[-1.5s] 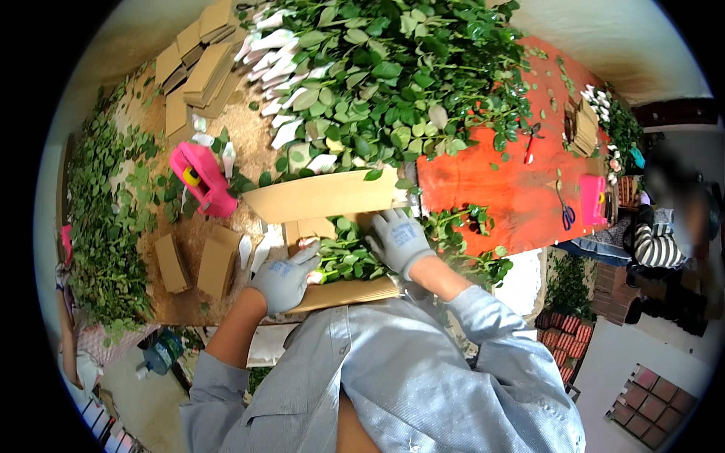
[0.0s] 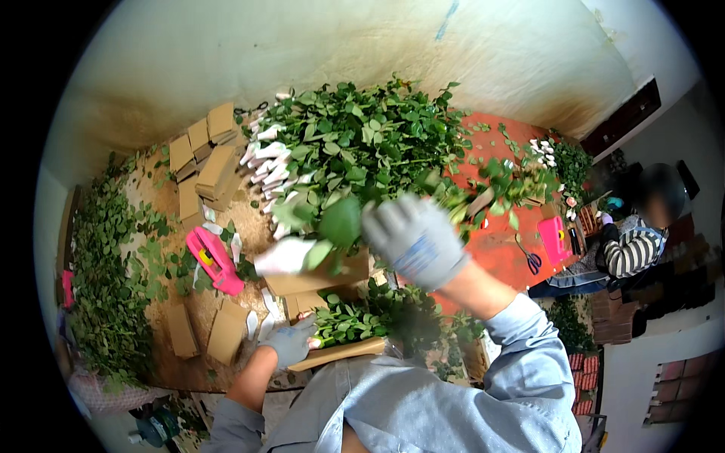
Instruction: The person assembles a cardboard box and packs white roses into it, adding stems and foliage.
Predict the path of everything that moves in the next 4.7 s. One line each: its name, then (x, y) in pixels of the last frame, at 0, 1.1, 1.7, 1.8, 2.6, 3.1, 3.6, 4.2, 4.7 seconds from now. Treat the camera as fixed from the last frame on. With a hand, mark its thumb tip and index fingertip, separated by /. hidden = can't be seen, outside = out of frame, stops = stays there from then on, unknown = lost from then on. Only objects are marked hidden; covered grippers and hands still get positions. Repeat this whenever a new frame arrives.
long-stemmed pale pink rose: hidden hidden (365, 227) (363, 230) (367, 290) (362, 299) (365, 303) (367, 301) (371, 301)
left hand: (315, 344)/(315, 331) (313, 349)/(314, 331) (310, 347)/(312, 336) (309, 347)/(312, 336) (316, 345)/(313, 330) (315, 344)/(318, 333) (298, 322)/(300, 304) (281, 328)/(278, 316) (308, 340)/(316, 320)
right hand: (382, 236)/(383, 223) (362, 206)/(362, 200) (383, 240)/(381, 236) (363, 229)/(364, 223) (376, 294)/(370, 278) (347, 310)/(347, 302) (320, 305)/(310, 294) (320, 302)/(315, 294) (320, 307)/(315, 300)

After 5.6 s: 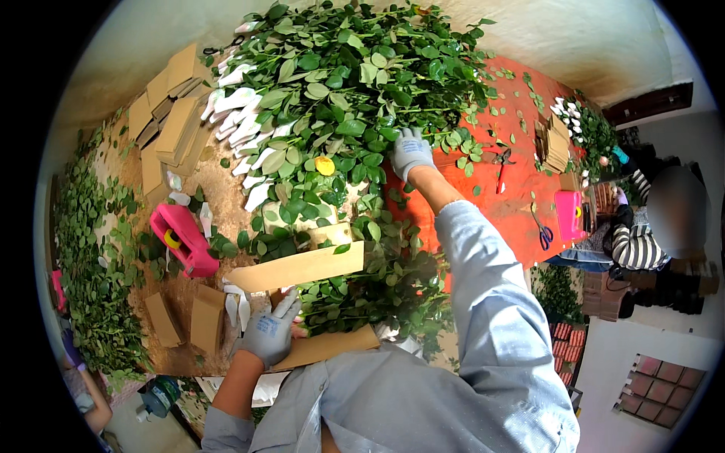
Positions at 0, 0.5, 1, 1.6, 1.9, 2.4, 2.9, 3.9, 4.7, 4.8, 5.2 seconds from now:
long-stemmed pale pink rose: (379, 153) (378, 176) (421, 167) (367, 256) (365, 275) (362, 269) (370, 269) (362, 261) (360, 268) stops
left hand: (294, 329)/(296, 306) (294, 327)/(299, 302) (295, 320)/(301, 295) (296, 323)/(299, 293) (292, 322)/(297, 297) (292, 325)/(300, 298) (279, 292)/(278, 270) (239, 319)/(234, 310) (297, 284)/(288, 269) (298, 283)/(290, 272) (301, 290)/(294, 280)
right hand: (394, 148)/(397, 133) (426, 184)/(422, 178) (542, 222)/(540, 210) (449, 251)/(443, 237) (309, 297)/(303, 285) (313, 281)/(304, 265) (310, 278)/(301, 266) (318, 273)/(304, 260) (306, 282)/(299, 270) stops

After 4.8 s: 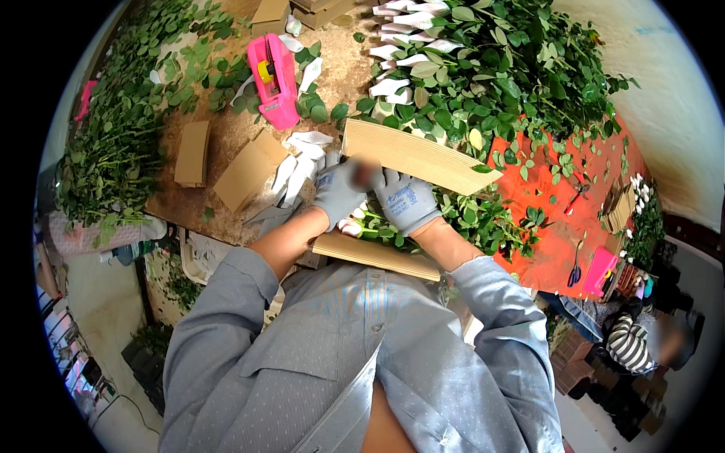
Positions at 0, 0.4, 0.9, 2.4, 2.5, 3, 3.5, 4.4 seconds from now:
left hand: (369, 184)/(366, 169) (365, 192)/(362, 179) (362, 193)/(368, 176) (347, 276)/(361, 231) (344, 274)/(360, 230) (324, 279)/(332, 231) (347, 279)/(363, 237) (343, 269)/(352, 242)
right hand: (382, 186)/(381, 171) (383, 186)/(382, 169) (377, 189)/(379, 176) (386, 190)/(378, 168) (385, 190)/(378, 168) (378, 211)/(364, 190) (359, 217)/(359, 203) (366, 222)/(360, 212)

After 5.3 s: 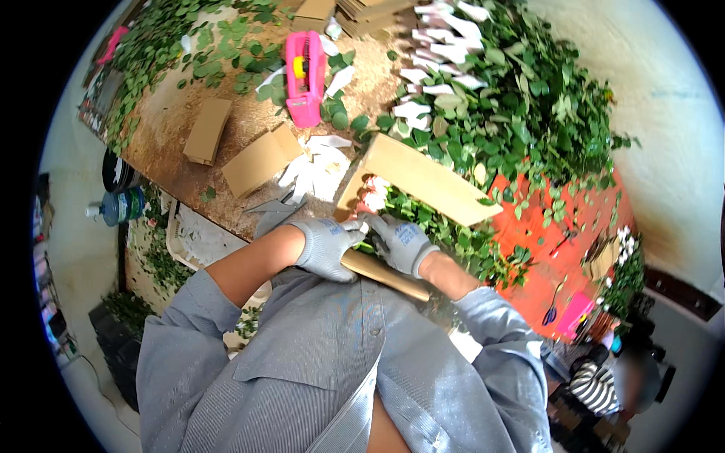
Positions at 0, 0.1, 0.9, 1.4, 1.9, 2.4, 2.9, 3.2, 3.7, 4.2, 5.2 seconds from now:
bunch of white net sleeves: (315, 166) (315, 166) (315, 166) (315, 166) (315, 166) (315, 166) (319, 158) (317, 150) (303, 174) (294, 191) hidden
left hand: (349, 278)/(361, 232) (350, 278)/(361, 234) (344, 276)/(357, 240) (345, 274)/(356, 240) (343, 275)/(353, 242) (351, 256)/(359, 227) (316, 184)/(338, 139) (325, 162)/(329, 146) (307, 189)/(301, 175) (308, 198)/(299, 183) (355, 272)/(375, 250)
right hand: (378, 240)/(368, 220) (381, 230)/(377, 214) (377, 220)/(374, 206) (382, 202)/(389, 195) (378, 210)/(384, 199) (376, 218)/(381, 202) (371, 217)/(382, 192) (369, 219)/(379, 197) (373, 225)/(383, 204) (395, 231)/(406, 211) (379, 262)/(381, 255)

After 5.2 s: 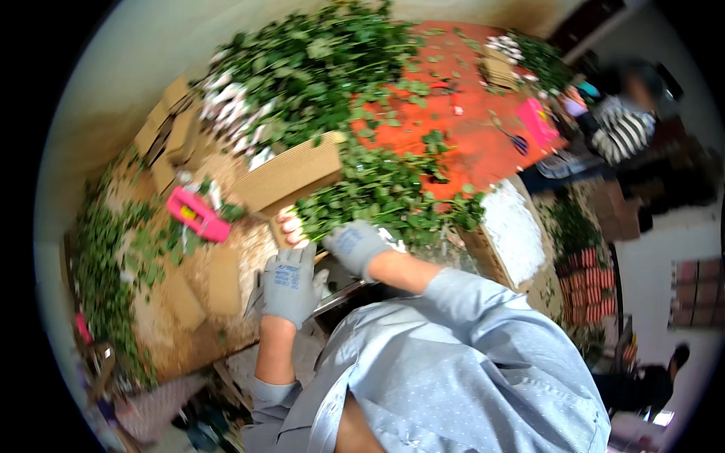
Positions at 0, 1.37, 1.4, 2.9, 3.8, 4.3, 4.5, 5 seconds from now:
left hand: (320, 270)/(312, 244) (298, 188)/(287, 187) (299, 189)/(288, 189) (303, 268)/(298, 247) (334, 286)/(321, 263) (332, 285)/(320, 265) (334, 284)/(319, 261) (329, 279)/(308, 244)
right hand: (340, 252)/(337, 248) (325, 263)/(322, 263) (326, 264)/(323, 263) (343, 270)/(335, 254) (316, 245)/(304, 242) (316, 242)/(309, 239) (313, 242)/(304, 239) (308, 239)/(299, 233)

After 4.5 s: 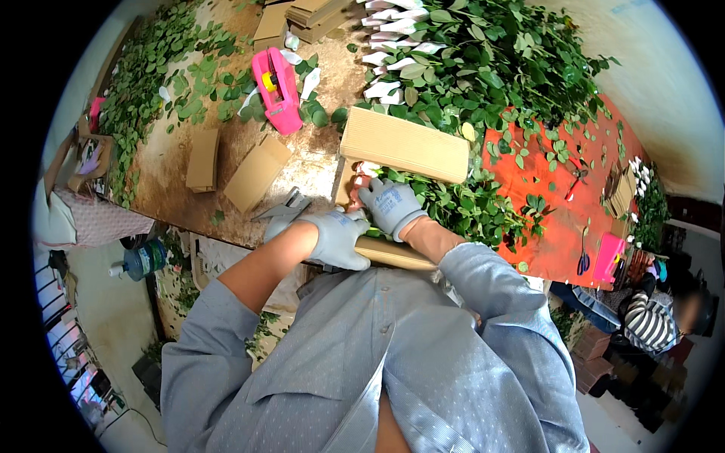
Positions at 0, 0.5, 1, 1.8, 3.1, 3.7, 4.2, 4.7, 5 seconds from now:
long corrugated cardboard sheet: hidden hidden hidden (516, 266) (508, 270) (503, 335) (596, 246) (469, 140) (436, 142)
left hand: (363, 266)/(362, 228) (361, 257)/(364, 204) (356, 249)/(358, 208) (320, 228)/(339, 190) (324, 244)/(326, 203) (336, 234)/(345, 199) (357, 240)/(362, 213) (365, 249)/(360, 222) (333, 202)/(328, 205)
right hand: (370, 205)/(364, 194) (368, 199)/(364, 186) (491, 238)/(485, 224) (472, 294)/(468, 294) (483, 287)/(483, 289) (519, 342)/(518, 334) (445, 256)/(441, 233) (384, 220)/(378, 208) (369, 229)/(366, 219)

